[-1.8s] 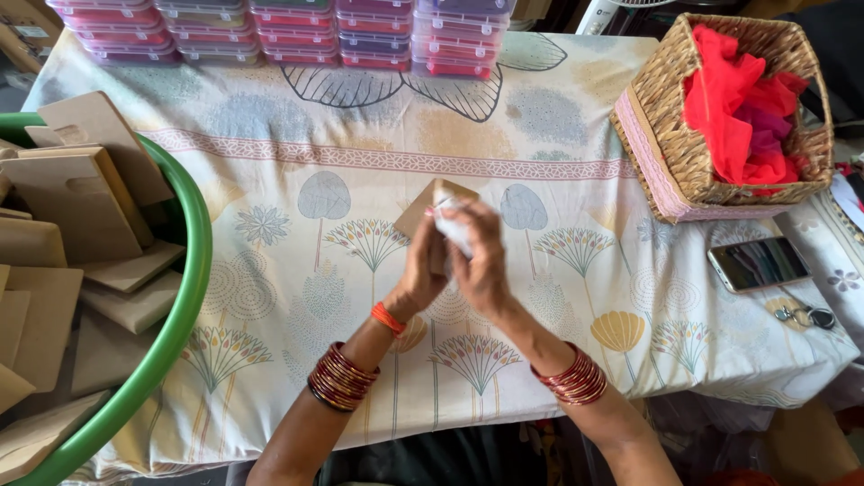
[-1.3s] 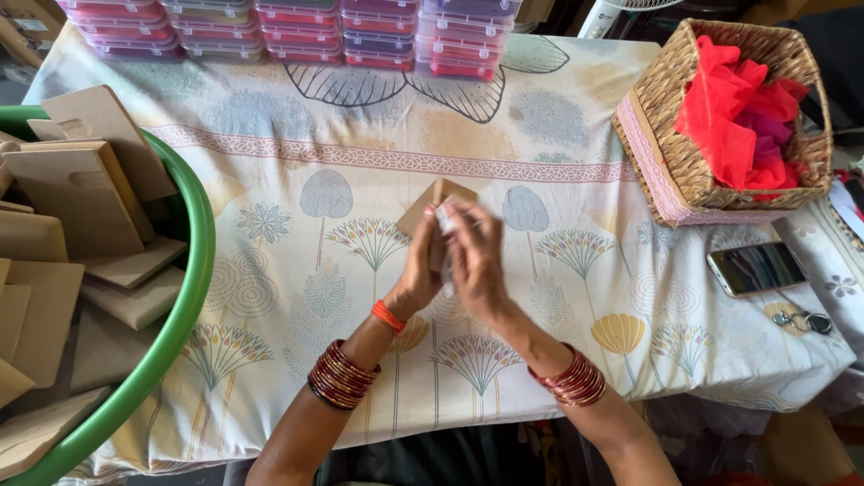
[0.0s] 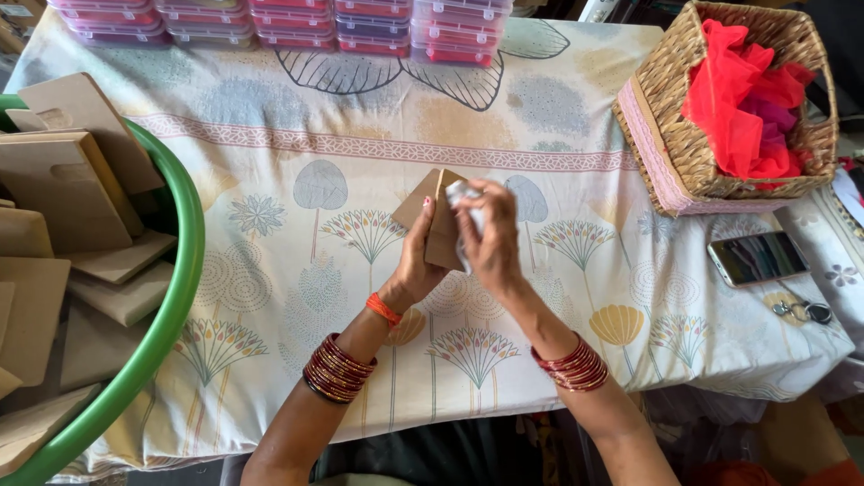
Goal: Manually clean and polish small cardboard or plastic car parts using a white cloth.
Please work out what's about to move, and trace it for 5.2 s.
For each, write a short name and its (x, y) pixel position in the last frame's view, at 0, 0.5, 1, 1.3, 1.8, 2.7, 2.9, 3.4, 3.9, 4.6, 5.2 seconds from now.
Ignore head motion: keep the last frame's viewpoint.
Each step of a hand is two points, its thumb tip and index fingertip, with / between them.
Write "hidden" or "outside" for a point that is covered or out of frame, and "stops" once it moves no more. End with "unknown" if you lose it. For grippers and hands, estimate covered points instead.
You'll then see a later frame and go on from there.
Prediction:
white cloth: (466, 209) (483, 200) (465, 211) (424, 237) (427, 235) (421, 240) (480, 206) (489, 205) (475, 213) (476, 206) (409, 239)
small brown notched board: (445, 223) (447, 219) (432, 206) (405, 193) (401, 190) (421, 196) (449, 221) (459, 235) (448, 227) (448, 230) (438, 200)
left hand: (423, 202)/(462, 207) (423, 199)/(461, 204) (402, 195)/(435, 189) (375, 200)/(398, 186) (376, 205)/(394, 191) (391, 203)/(421, 199) (428, 207)/(458, 211) (444, 221)/(471, 217) (428, 214)/(459, 217) (435, 217)/(462, 225) (404, 203)/(434, 204)
right hand: (452, 216)/(457, 208) (468, 205)/(471, 199) (454, 214)/(460, 209) (415, 256)/(420, 245) (425, 246)/(429, 236) (416, 263)/(417, 250) (468, 211)/(470, 204) (481, 208)/(489, 186) (470, 212)/(469, 202) (470, 211)/(470, 202) (409, 271)/(404, 259)

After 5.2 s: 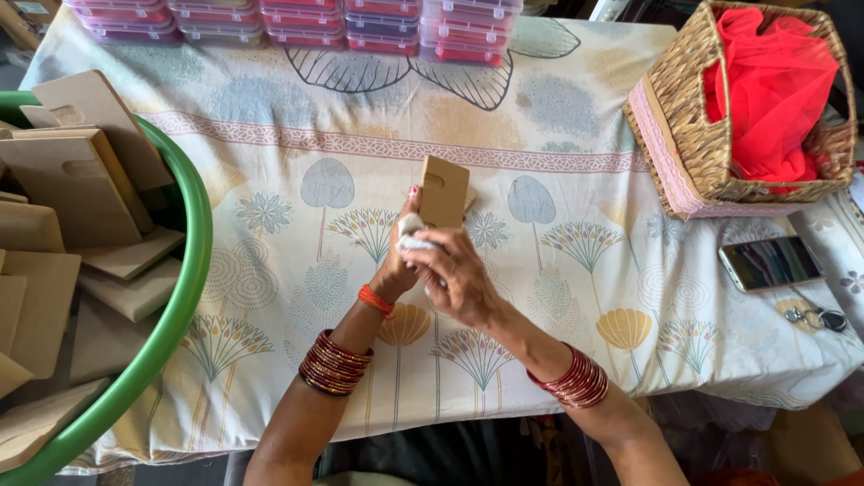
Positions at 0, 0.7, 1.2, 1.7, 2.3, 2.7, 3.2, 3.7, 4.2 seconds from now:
white cloth: (413, 236) (427, 229) (429, 229) (422, 237) (471, 201) (416, 243) (426, 225) (420, 231) (416, 242)
small brown notched board: (443, 197) (450, 195) (463, 197) (449, 196) (457, 238) (432, 194) (426, 190) (407, 184) (423, 190)
left hand: (409, 199)/(439, 201) (416, 192)/(452, 194) (429, 203)/(453, 199) (415, 191)/(451, 201) (444, 209)/(473, 214) (399, 189)/(436, 188) (392, 183)/(430, 178) (372, 175)/(415, 172) (391, 184)/(429, 185)
right hand: (413, 268)/(409, 256) (424, 255)/(422, 243) (427, 255)/(433, 240) (425, 260)/(425, 251) (462, 223)/(461, 214) (421, 270)/(416, 261) (427, 250)/(425, 240) (427, 252)/(420, 248) (426, 259)/(415, 257)

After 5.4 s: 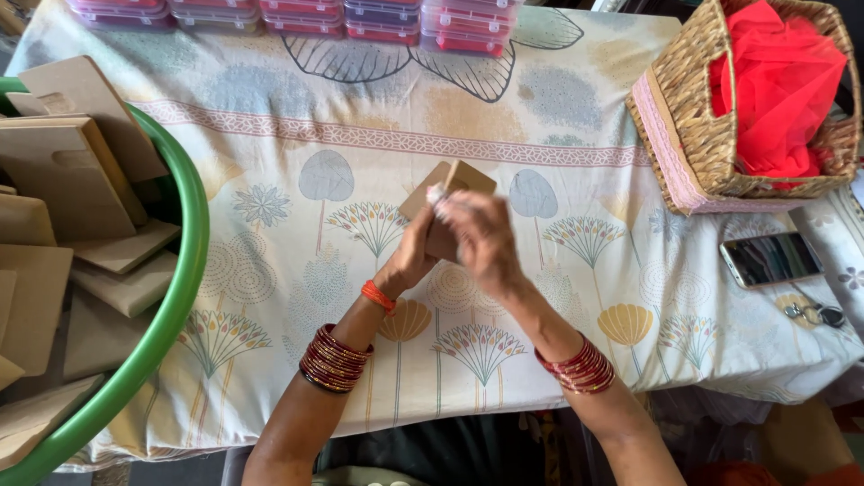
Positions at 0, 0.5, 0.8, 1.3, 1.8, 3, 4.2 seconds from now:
white cloth: (440, 201) (427, 222) (519, 196) (462, 235) (480, 217) (456, 241) (486, 200)
small brown notched board: (462, 203) (459, 199) (464, 219) (426, 192) (448, 211) (416, 194) (469, 226)
left hand: (428, 202)/(458, 206) (422, 195)/(456, 202) (433, 194)/(475, 202) (417, 186)/(401, 168) (437, 201)/(418, 173) (407, 190)/(382, 170) (472, 241)/(475, 201)
right hand: (447, 223)/(438, 214) (436, 246)/(423, 236) (517, 178)/(518, 167) (459, 218)/(457, 205) (489, 200)/(485, 193) (455, 221)/(454, 210) (495, 195)/(486, 182)

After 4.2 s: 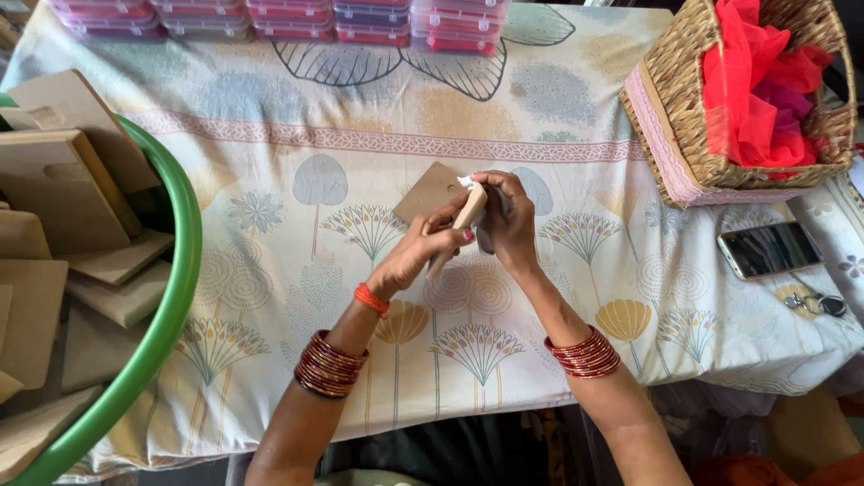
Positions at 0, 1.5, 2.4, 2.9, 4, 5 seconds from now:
white cloth: (479, 196) (413, 225) (449, 209) (480, 184) (473, 178) (429, 198)
small brown notched board: (463, 223) (409, 188) (396, 193) (456, 227) (444, 221) (420, 202)
left hand: (465, 238)/(469, 197) (393, 176)/(433, 188) (378, 179)/(407, 170) (446, 204)/(478, 212) (416, 191)/(465, 204) (391, 177)/(435, 183)
right hand: (488, 190)/(479, 177) (427, 244)/(424, 231) (450, 213)/(447, 200) (473, 190)/(468, 179) (464, 201)/(459, 184) (437, 219)/(424, 210)

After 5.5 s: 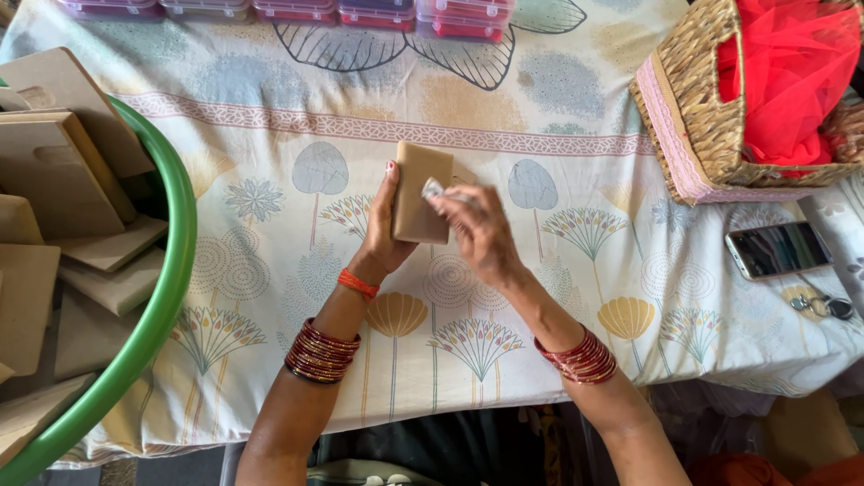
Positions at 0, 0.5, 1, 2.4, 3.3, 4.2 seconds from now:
white cloth: (436, 193) (434, 205) (495, 247) (599, 204) (477, 188) (424, 204)
small brown notched board: (423, 192) (417, 190) (459, 196) (551, 173) (548, 190) (548, 190)
small brown notched board: (463, 177) (463, 177) (463, 177) (454, 229) (454, 243) (432, 178)
left hand: (388, 170)/(432, 176) (383, 168)/(428, 168) (477, 233)/(455, 172) (476, 254)/(456, 187) (450, 201)/(479, 203) (403, 184)/(430, 170)
right hand: (443, 216)/(435, 202) (441, 222)/(433, 213) (482, 196)/(477, 199) (603, 162)/(608, 171) (475, 199)/(477, 175) (452, 238)/(420, 215)

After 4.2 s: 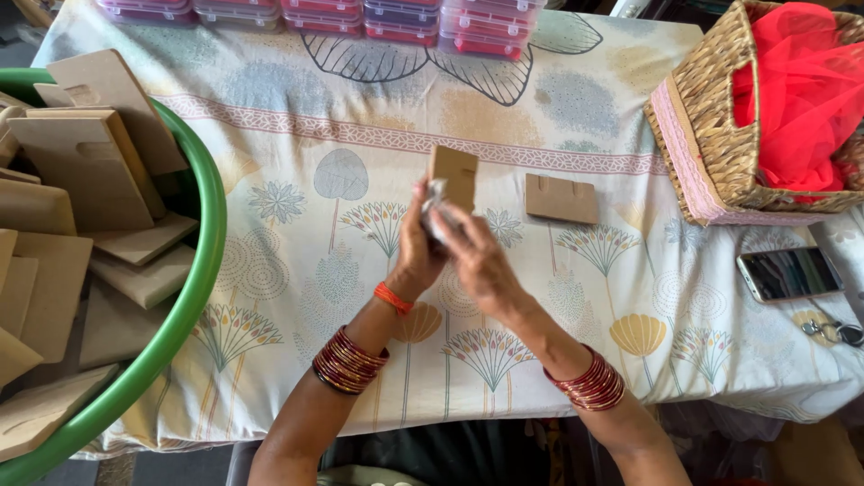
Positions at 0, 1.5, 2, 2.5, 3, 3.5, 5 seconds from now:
white cloth: (435, 209) (435, 209) (433, 207) (430, 212) (424, 205) (435, 217) (460, 180)
small brown notched board: (452, 182) (444, 183) (451, 186) (443, 191) (429, 184) (415, 190) (426, 207)
left hand: (415, 188)/(440, 176) (417, 187)/(445, 196) (418, 190)/(446, 195) (418, 187)/(450, 195) (417, 182)/(454, 193) (413, 198)/(450, 197) (422, 191)/(454, 187)
right hand: (460, 243)/(431, 219) (459, 234)/(428, 211) (457, 231)/(426, 211) (446, 238)/(426, 215) (439, 243)/(416, 209) (450, 246)/(419, 232) (478, 213)/(450, 188)

